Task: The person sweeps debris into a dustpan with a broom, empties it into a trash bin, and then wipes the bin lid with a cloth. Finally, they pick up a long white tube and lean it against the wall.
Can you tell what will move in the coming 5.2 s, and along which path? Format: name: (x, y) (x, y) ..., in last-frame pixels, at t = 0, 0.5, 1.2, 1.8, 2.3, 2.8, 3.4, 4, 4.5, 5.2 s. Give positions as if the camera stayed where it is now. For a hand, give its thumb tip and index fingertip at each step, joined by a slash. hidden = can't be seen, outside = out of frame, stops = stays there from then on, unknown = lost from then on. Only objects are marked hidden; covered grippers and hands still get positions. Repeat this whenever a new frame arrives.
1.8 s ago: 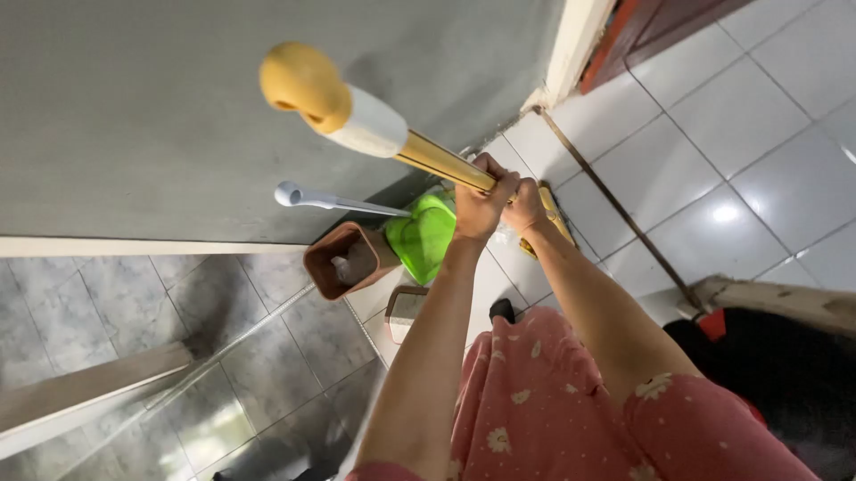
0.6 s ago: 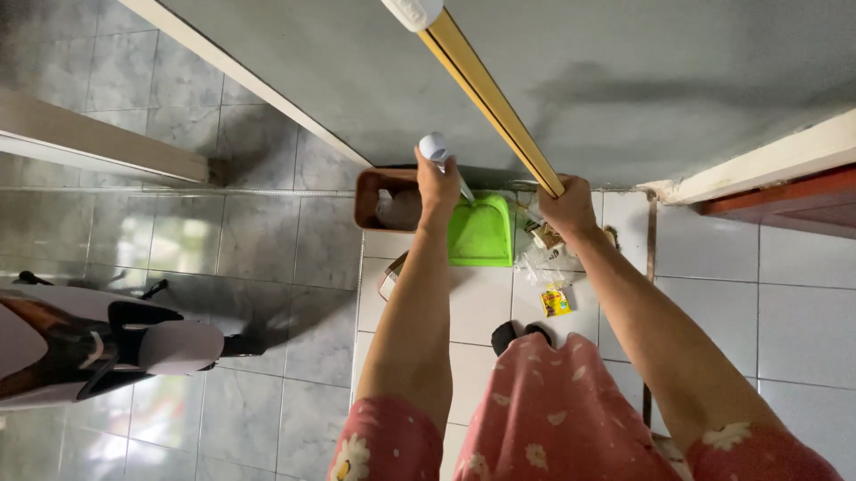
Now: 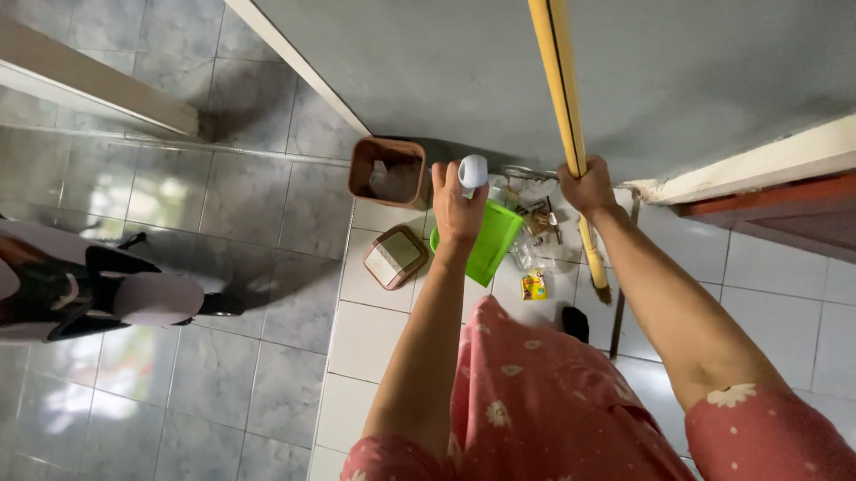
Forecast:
yellow broom: (570, 127) (613, 156) (612, 212) (589, 264) (589, 237) (625, 228) (753, 171) (688, 181) (699, 176) (588, 179)
green long-handled dustpan: (487, 238) (539, 275) (541, 374) (577, 398) (572, 377) (575, 345) (600, 320) (607, 314) (601, 314) (576, 320)
yellow snack wrapper: (534, 286) (534, 286) (534, 286) (604, 363) (586, 334) (597, 324) (614, 310) hidden hidden hidden
crumpled paper and plastic scraps: (538, 220) (538, 220) (538, 220) (538, 220) (538, 220) (538, 220) (538, 218) (529, 237) (524, 258) (510, 258)
clear plastic container: (523, 254) (523, 254) (523, 254) (523, 254) (523, 254) (523, 254) (523, 254) (531, 234) (455, 247) (455, 247)
left hand: (482, 182)/(466, 161) (501, 236)/(483, 229) (501, 322)/(484, 315) (525, 366)/(507, 366) (540, 360)/(526, 362) (546, 331)/(520, 333) (570, 300)/(545, 300) (585, 293)/(572, 291) (574, 299)/(560, 299) (547, 306)/(531, 309)
right hand: (564, 166)/(570, 180) (597, 175)/(607, 189) (585, 216)/(604, 235) (568, 287)/(592, 286) (566, 251)/(588, 257) (599, 241)/(602, 249) (716, 174)/(736, 197) (662, 190)/(672, 202) (671, 186)/(680, 200) (565, 190)/(577, 201)

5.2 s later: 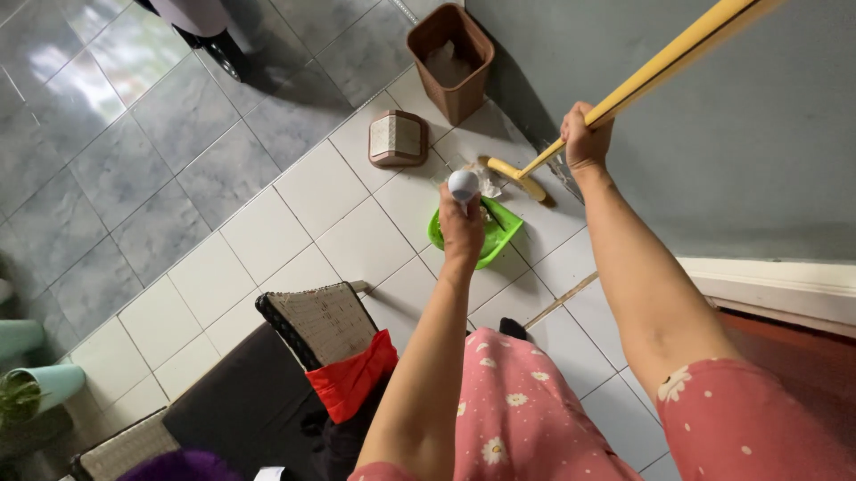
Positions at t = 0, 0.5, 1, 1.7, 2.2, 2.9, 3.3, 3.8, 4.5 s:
yellow broom: (599, 114) (623, 127) (600, 179) (688, 208) (645, 276) (642, 302) (722, 313) (718, 342) (822, 329)
green long-handled dustpan: (487, 227) (483, 230) (483, 241) (506, 306) (529, 339) (529, 374) (537, 384) (571, 383) (617, 365)
crumpled paper and plastic scraps: (486, 207) (480, 213) (495, 255) (517, 320) (546, 359) (546, 397) (555, 417) (600, 420) (659, 400)
left hand: (474, 191)/(460, 182) (476, 196)/(464, 188) (485, 208)/(475, 197) (497, 272)/(486, 266) (519, 314)/(508, 303) (518, 339)/(504, 328) (523, 349)/(512, 342) (566, 366)/(558, 357) (611, 357)/(586, 332)
right hand: (573, 110)/(574, 129) (599, 117)/(599, 142) (573, 167)/(574, 188) (666, 195)/(664, 215) (615, 264)/(617, 283) (618, 287)/(614, 305) (690, 294)/(690, 315) (697, 328)/(692, 341) (793, 308)/(787, 321)

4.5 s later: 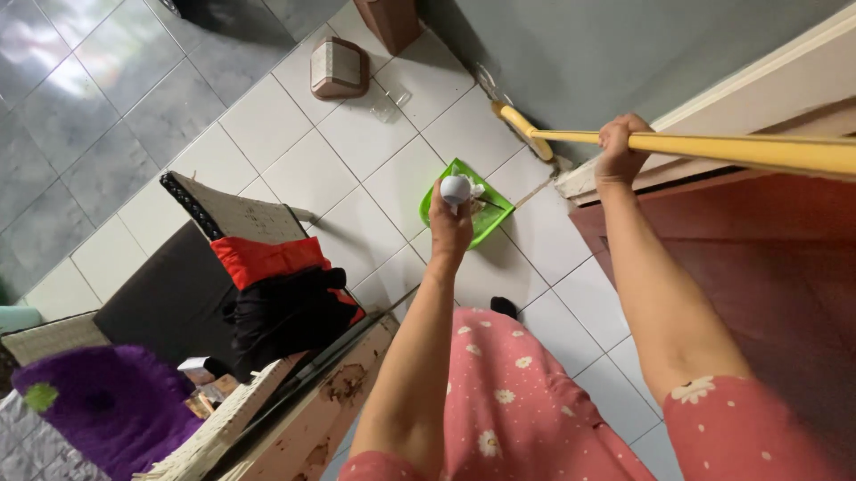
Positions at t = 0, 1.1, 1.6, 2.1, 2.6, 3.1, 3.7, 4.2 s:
yellow broom: (642, 142) (628, 144) (621, 163) (649, 141) (640, 149) (652, 181) (603, 199) (614, 191)
green long-handled dustpan: (477, 206) (492, 184) (477, 188) (474, 193) (479, 165) (491, 151) (469, 168) (456, 201)
crumpled paper and plastic scraps: (477, 195) hidden (476, 183) (472, 187) (481, 160) hidden hidden (458, 196)
left hand: (469, 196)/(450, 177) (488, 158)/(481, 144) (465, 160)/(460, 150) (456, 166)/(449, 159) (470, 155)/(466, 137) (484, 140)/(479, 120) (473, 154)/(470, 142) (442, 171)/(440, 159)
right hand: (618, 125)/(615, 140) (607, 133)/(600, 149) (604, 139)/(600, 150) (622, 127)/(624, 137) (621, 127)/(616, 142) (638, 154)/(633, 164) (591, 172)/(584, 180) (600, 165)/(595, 177)

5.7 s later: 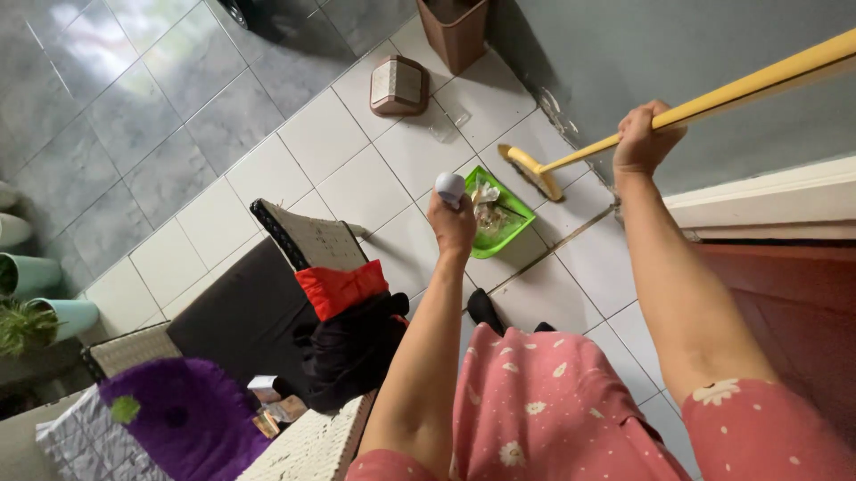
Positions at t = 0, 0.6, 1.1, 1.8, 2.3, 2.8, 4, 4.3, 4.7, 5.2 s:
yellow broom: (663, 119) (647, 104) (622, 33) outside outside outside (471, 64) (515, 32) (523, 86) (577, 54)
green long-handled dustpan: (490, 214) (485, 169) (482, 100) (444, 85) (445, 88) (410, 137) (394, 149) (408, 148) (423, 144) (438, 152)
brown and white bin lid: (399, 87) (399, 87) (399, 87) (399, 87) (399, 87) (359, 32) (395, 108) stops
crumpled paper and plastic scraps: (488, 211) (485, 165) (481, 96) (444, 80) (442, 84) (402, 132) (393, 147) (406, 143) (424, 140) (438, 148)
clear plastic container: (451, 123) (451, 123) (451, 123) (451, 123) (451, 123) hidden hidden (436, 135) stops
left hand: (460, 192)/(455, 188) (468, 147)/(461, 137) (465, 88)/(461, 78) (427, 65)/(421, 55) (422, 73)/(415, 62) (373, 129)/(368, 130) (377, 139)/(370, 139) (393, 143)/(385, 140) (412, 140)/(399, 129) (424, 144)/(415, 137)
right hand: (641, 110)/(637, 129) (624, 93)/(626, 112) (601, 23)/(601, 39) outside outside outside/(468, 7) (450, 68)/(453, 80) (493, 24)/(498, 45) (500, 79)/(499, 95) (554, 42)/(556, 64)

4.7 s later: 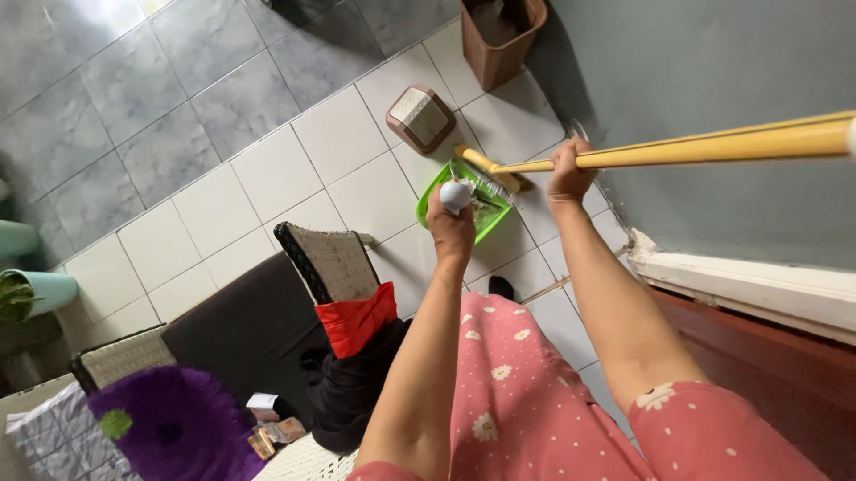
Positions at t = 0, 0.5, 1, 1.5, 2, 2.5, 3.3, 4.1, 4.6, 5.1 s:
yellow broom: (591, 159) (666, 149) (635, 207) (688, 200) (644, 196) (660, 190) (609, 248) (623, 306) (706, 302) (675, 318)
green long-handled dustpan: (477, 204) (493, 216) (505, 233) (512, 251) (509, 265) (512, 282) (491, 328) (517, 368) (529, 387) (538, 387)
crumpled paper and plastic scraps: (479, 200) (493, 212) (509, 231) (511, 246) (505, 262) (505, 279) hidden (514, 360) (522, 384) (541, 386)
left hand: (466, 198)/(454, 185) (479, 205)/(470, 196) (501, 224)/(491, 214) (499, 237)/(487, 225) (487, 261)/(471, 252) (488, 273)/(474, 269) (464, 313)/(454, 312) (498, 355)/(489, 355) (503, 378)/(494, 377) (514, 374)/(506, 374)
right hand: (567, 147)/(563, 163) (642, 132)/(640, 155) (616, 189)/(610, 202) (662, 183)/(661, 205) (621, 178)/(618, 191) (634, 175)/(632, 200) (582, 237)/(583, 257) (599, 290)/(599, 308) (685, 280)/(677, 303) (644, 304)/(647, 321)

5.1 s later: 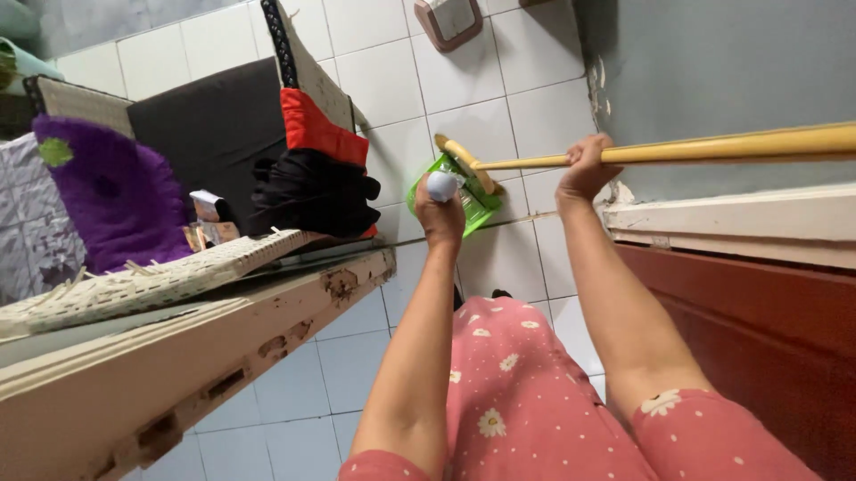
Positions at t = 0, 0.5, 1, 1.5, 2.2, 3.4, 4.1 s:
yellow broom: (615, 156) (628, 118) (577, 149) (626, 188) (647, 204) (815, 84) (651, 185)
green long-handled dustpan: (465, 200) (455, 207) (446, 212) (447, 203) (465, 203) (582, 46) (580, 38)
crumpled paper and plastic scraps: (468, 200) (452, 204) (448, 200) (444, 195) (459, 192) (573, 32) (580, 25)
left hand: (446, 181)/(439, 177) (435, 192)/(427, 187) (420, 180)/(415, 176) (428, 170)/(426, 166) (450, 158)/(448, 145) outside (639, 5)/outside
right hand: (591, 138)/(588, 155) (607, 98)/(601, 120) (558, 129)/(552, 150) (616, 163)/(605, 181) (628, 183)/(619, 197) (811, 61)/(791, 65) (671, 170)/(658, 167)

